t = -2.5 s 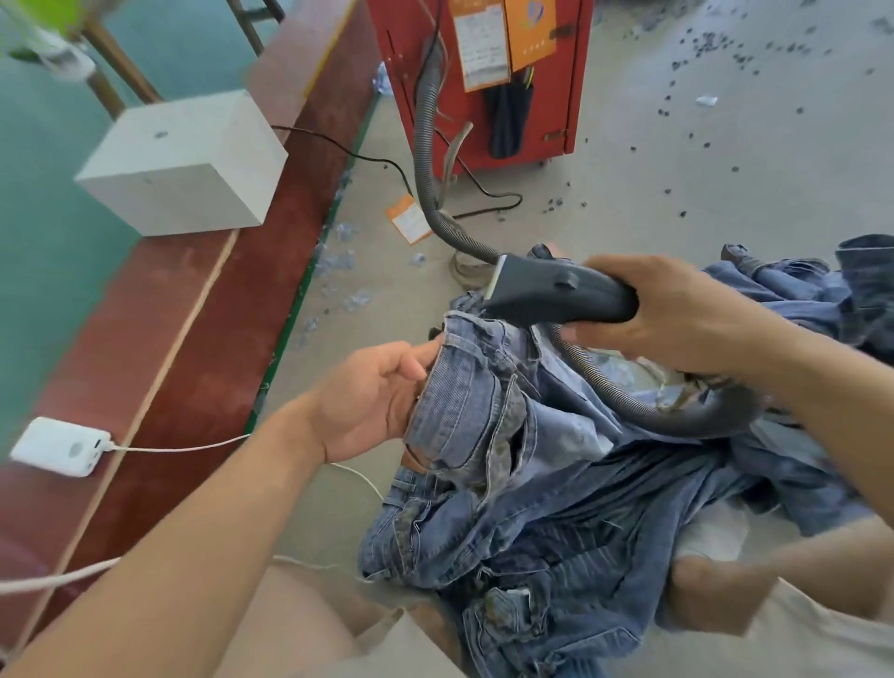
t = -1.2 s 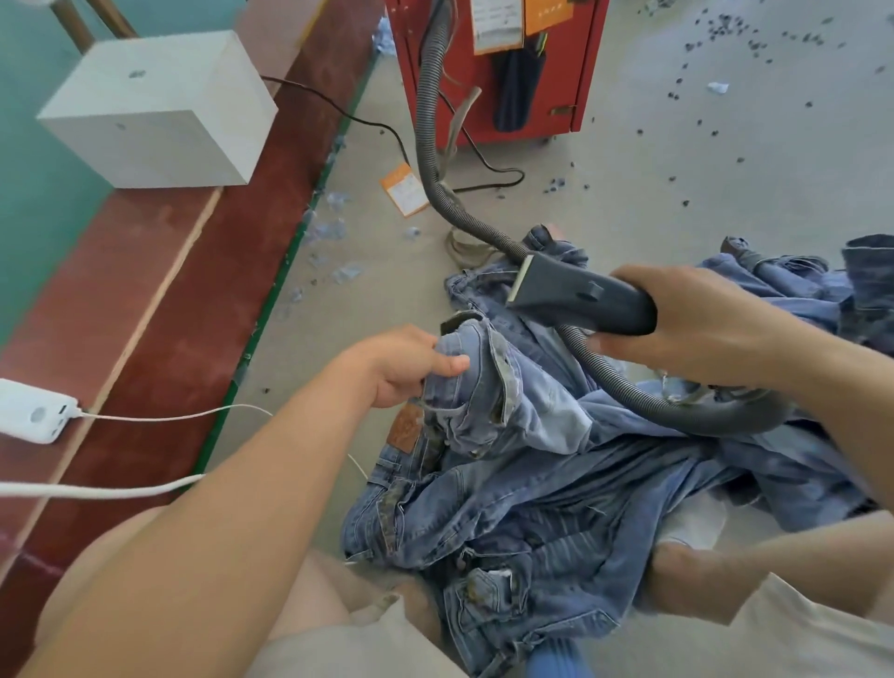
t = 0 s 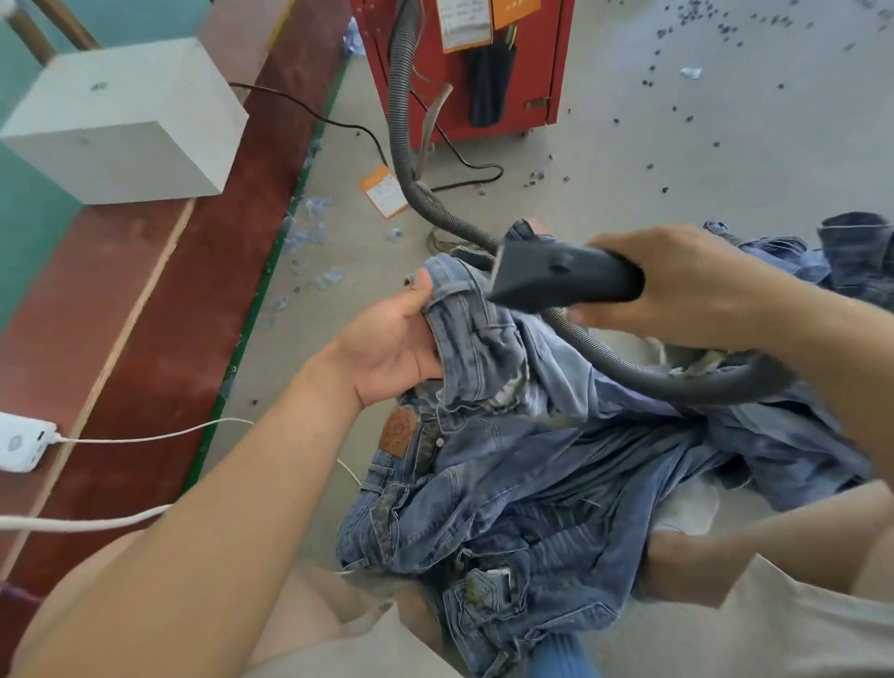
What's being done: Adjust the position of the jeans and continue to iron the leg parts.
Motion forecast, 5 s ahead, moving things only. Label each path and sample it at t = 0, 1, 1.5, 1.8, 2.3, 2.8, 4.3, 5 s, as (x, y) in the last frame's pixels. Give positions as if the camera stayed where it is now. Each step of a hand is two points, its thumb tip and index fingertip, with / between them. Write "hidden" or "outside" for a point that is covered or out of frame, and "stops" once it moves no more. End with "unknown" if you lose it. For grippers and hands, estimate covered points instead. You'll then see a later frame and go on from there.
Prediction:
black handheld tool with hose: (566, 275) (570, 245) (572, 265) (571, 331) (564, 296) (580, 310) (621, 327) (616, 350)
blue jeans: (517, 356) (523, 356) (509, 361) (496, 390) (505, 361) (508, 378) (521, 390) (512, 375)
left hand: (430, 277)/(485, 291) (428, 271)/(490, 295) (460, 308)/(460, 315) (442, 381)/(419, 388) (441, 301)/(462, 333) (469, 336)/(483, 364) (482, 372)/(499, 392) (478, 336)/(511, 360)
right hand: (571, 312)/(579, 294) (571, 285)/(591, 271) (582, 296)/(585, 274) (584, 355)/(578, 328) (560, 330)/(587, 297) (584, 338)/(603, 315) (636, 353)/(624, 323) (641, 369)/(625, 347)

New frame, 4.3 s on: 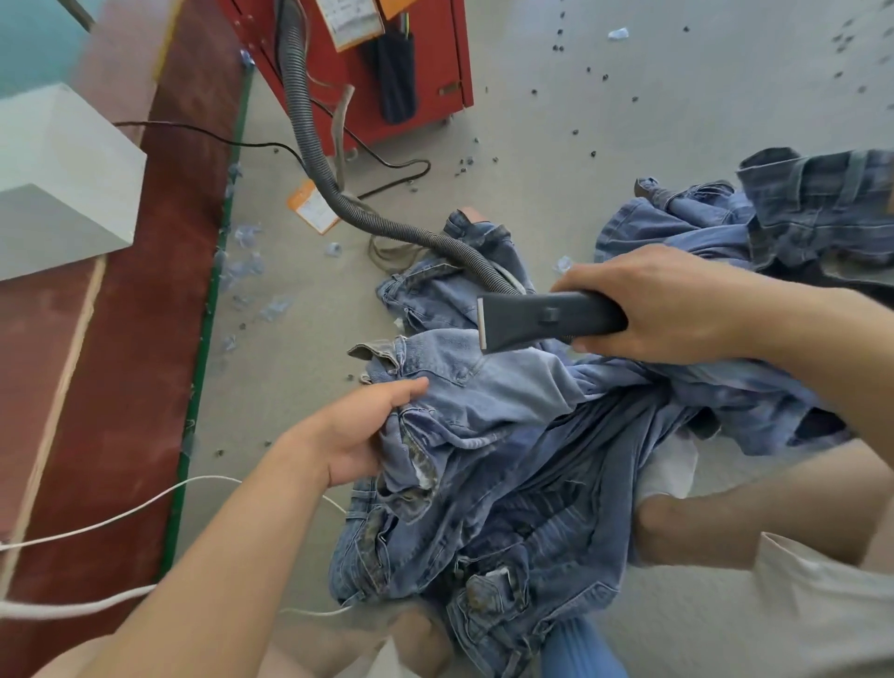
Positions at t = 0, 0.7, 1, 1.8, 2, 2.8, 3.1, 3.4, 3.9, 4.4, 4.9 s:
black handheld tool with hose: (552, 317) (554, 340) (525, 354) (534, 336) (505, 372) (494, 301) (511, 351) (517, 263) (517, 307) (487, 342) (492, 312)
blue jeans: (475, 394) (459, 384) (449, 393) (453, 390) (442, 400) (457, 388) (446, 395) (454, 381) (463, 384) (444, 387) (440, 375)
left hand: (429, 386)/(452, 402) (411, 355)/(453, 370) (415, 348)/(459, 366) (409, 336)/(454, 355) (413, 333)/(461, 364) (387, 330)/(452, 348) (381, 330)/(446, 345) (368, 323)/(436, 345) (406, 396)/(407, 405) (433, 437)/(405, 446) (379, 403)/(382, 393)
right hand: (572, 342)/(554, 312) (582, 355)/(562, 336) (551, 370)/(527, 343) (555, 360)/(541, 334) (527, 390)/(512, 362) (514, 333)/(504, 305) (532, 370)/(517, 340) (528, 298)/(529, 268) (534, 330)/(536, 308) (493, 361)/(501, 332) (504, 328)/(522, 307)

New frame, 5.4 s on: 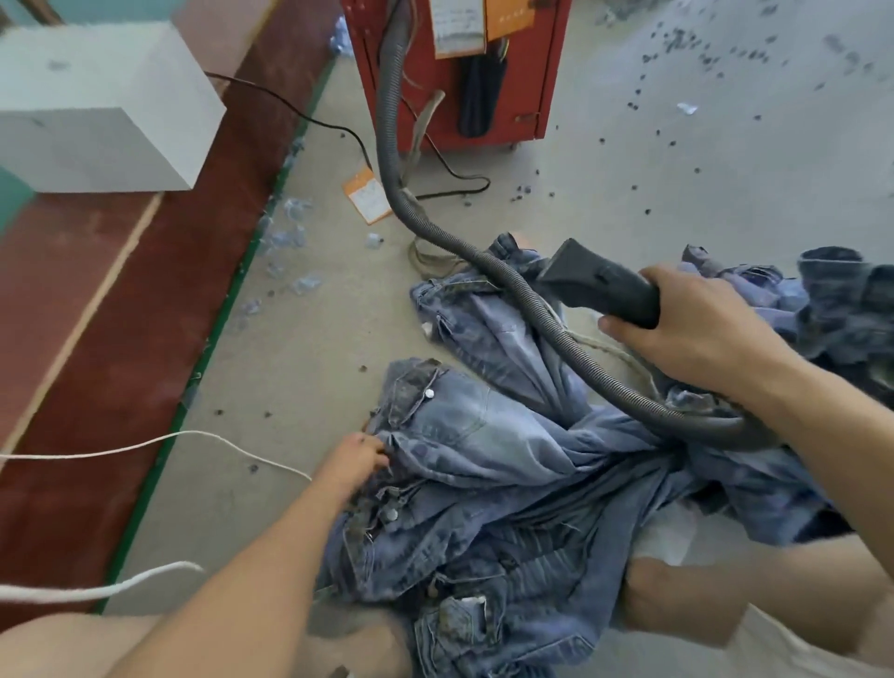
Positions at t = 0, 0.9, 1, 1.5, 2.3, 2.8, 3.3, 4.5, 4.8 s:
black handheld tool with hose: (602, 285) (593, 295) (579, 311) (533, 337) (558, 299) (569, 296) (574, 311) (586, 299) (597, 257)
blue jeans: (472, 433) (482, 458) (480, 442) (487, 430) (474, 406) (485, 397) (483, 416) (532, 442) (530, 434)
left hand: (380, 453)/(385, 456) (391, 496)/(381, 499) (399, 449)/(381, 442) (497, 464)/(472, 445) (535, 452)/(518, 398) (476, 450)/(467, 434) (394, 443)/(382, 467) (489, 380)/(480, 404) (481, 360)/(486, 379)
right hand: (600, 319)/(630, 306) (586, 327)/(621, 322) (574, 343)/(609, 337) (516, 371)/(548, 378) (539, 340)/(551, 346) (539, 338)/(550, 332) (549, 358)/(557, 346) (574, 360)/(580, 351) (593, 298)/(610, 250)

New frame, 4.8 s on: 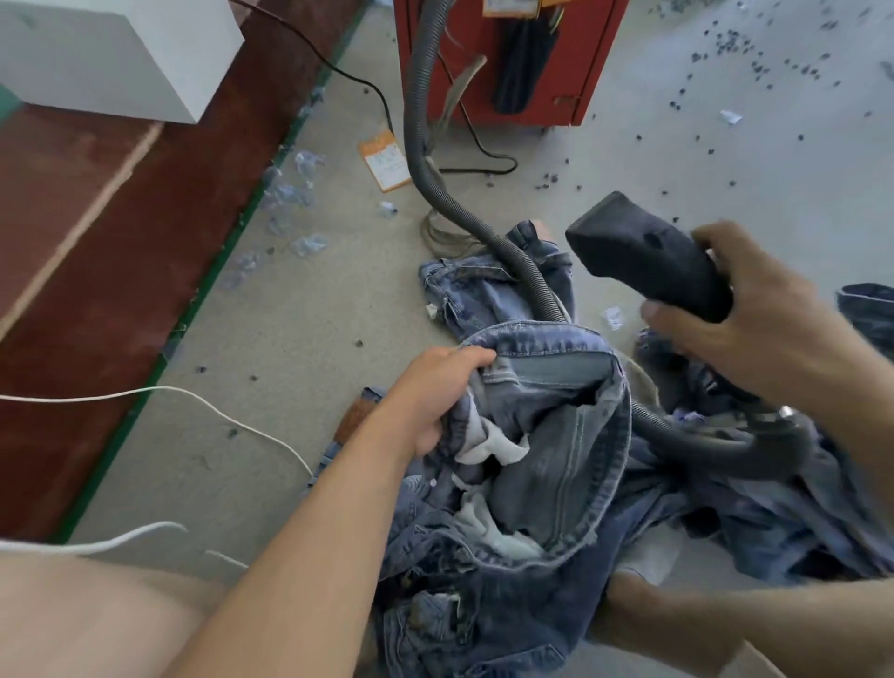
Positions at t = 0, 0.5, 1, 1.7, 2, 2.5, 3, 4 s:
black handheld tool with hose: (654, 260) (572, 360) (605, 314) (616, 349) (671, 243) (618, 277) (605, 324) (577, 297)
blue jeans: (538, 440) (551, 468) (550, 455) (544, 462) (532, 455) (524, 443) (477, 428) (541, 378)
left hand: (496, 355)/(499, 376) (497, 355)/(523, 361) (500, 366)/(524, 373) (498, 378)/(522, 377) (477, 374)/(504, 376) (474, 355)/(499, 359) (411, 363)/(410, 345) (523, 402)/(537, 372)
right hand: (641, 306)/(671, 255) (583, 402)/(561, 350) (609, 354)/(611, 332) (632, 382)/(615, 357) (657, 275)/(677, 283) (603, 319)/(632, 330) (601, 369)/(616, 357) (541, 336)/(583, 337)

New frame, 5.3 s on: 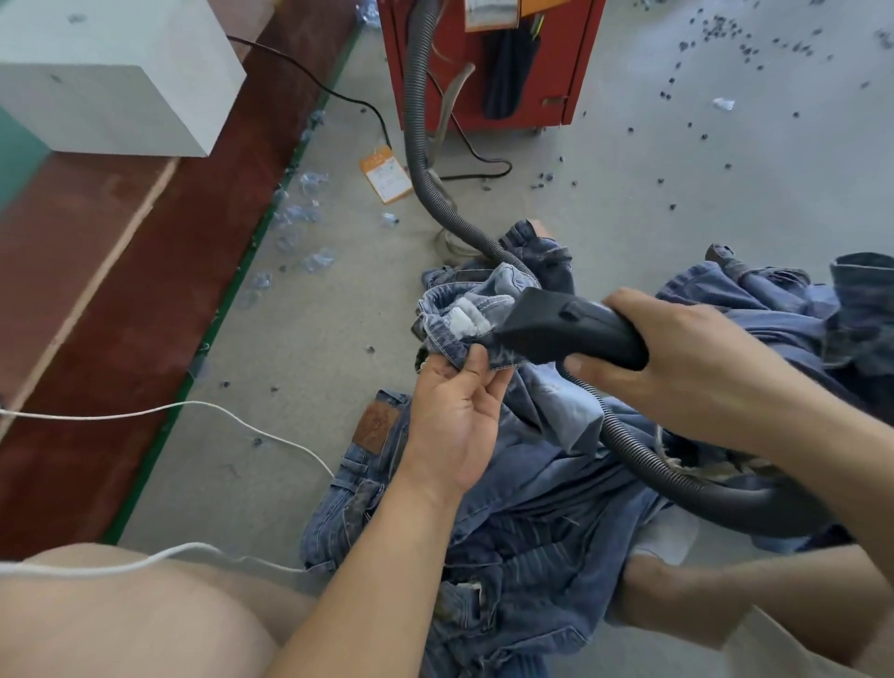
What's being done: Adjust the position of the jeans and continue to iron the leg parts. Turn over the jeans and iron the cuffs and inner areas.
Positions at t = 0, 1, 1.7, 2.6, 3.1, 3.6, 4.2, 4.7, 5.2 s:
black handheld tool with hose: (574, 330) (593, 299) (552, 257) (637, 34) (578, 251) (574, 285) (607, 304) (604, 312) (572, 331)
blue jeans: (520, 366) (522, 393) (570, 416) (532, 386) (503, 301) stops
blue jeans: (482, 496) (482, 496) (482, 496) (482, 496) (453, 481) (476, 419) (539, 474) (492, 479) (452, 472)
left hand: (482, 346)/(478, 313) (514, 452)/(525, 458) (546, 417)/(555, 397) (442, 346)/(438, 334) (401, 483)/(347, 484) (400, 357)/(410, 356) (406, 328)/(461, 345) (433, 405)/(437, 387) (377, 438)/(334, 408)
right hand: (569, 357)/(606, 348) (586, 360)/(601, 363) (542, 321)/(557, 303) (674, 94)/(687, 62) (608, 284)/(622, 256) (599, 313)/(613, 294) (604, 359)/(641, 331) (602, 371)/(631, 326) (581, 380)/(581, 335)

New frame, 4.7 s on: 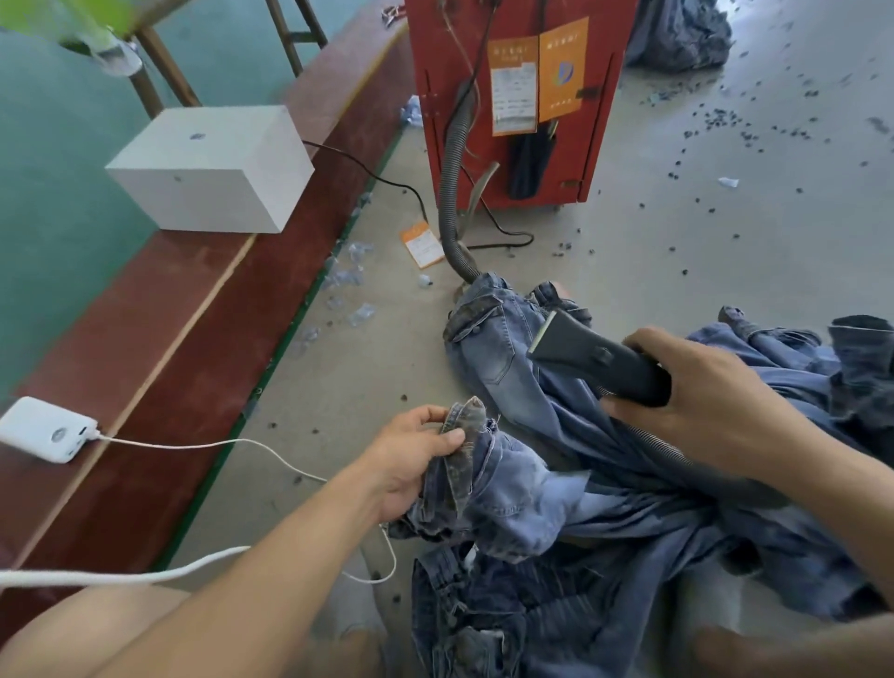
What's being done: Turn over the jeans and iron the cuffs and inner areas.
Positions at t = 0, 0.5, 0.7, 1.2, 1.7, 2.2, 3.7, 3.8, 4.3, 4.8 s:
black handheld tool with hose: (602, 361) (578, 376) (570, 385) (570, 389) (557, 432) (561, 392) (555, 392) (543, 404) (536, 387) (549, 357)
blue jeans: (510, 489) (478, 497) (470, 500) (477, 482) (498, 460) (507, 440) (499, 451) (503, 456) (509, 453) (525, 448)
left hand: (462, 440)/(466, 425) (411, 471)/(375, 443) (371, 461)/(377, 458) (407, 430)/(411, 437) (441, 376)/(461, 381) (442, 363)/(463, 371) (450, 364)/(475, 360) (457, 368)/(483, 363) (464, 374)/(487, 364) (479, 382)/(504, 369)
right hand: (602, 409)/(624, 373) (586, 417)/(586, 380) (578, 422)/(578, 385) (576, 425)/(577, 388) (571, 459)/(558, 424) (570, 418)/(579, 400) (555, 423)/(573, 416) (547, 430)/(572, 425) (536, 414)/(559, 408) (549, 384)/(575, 387)

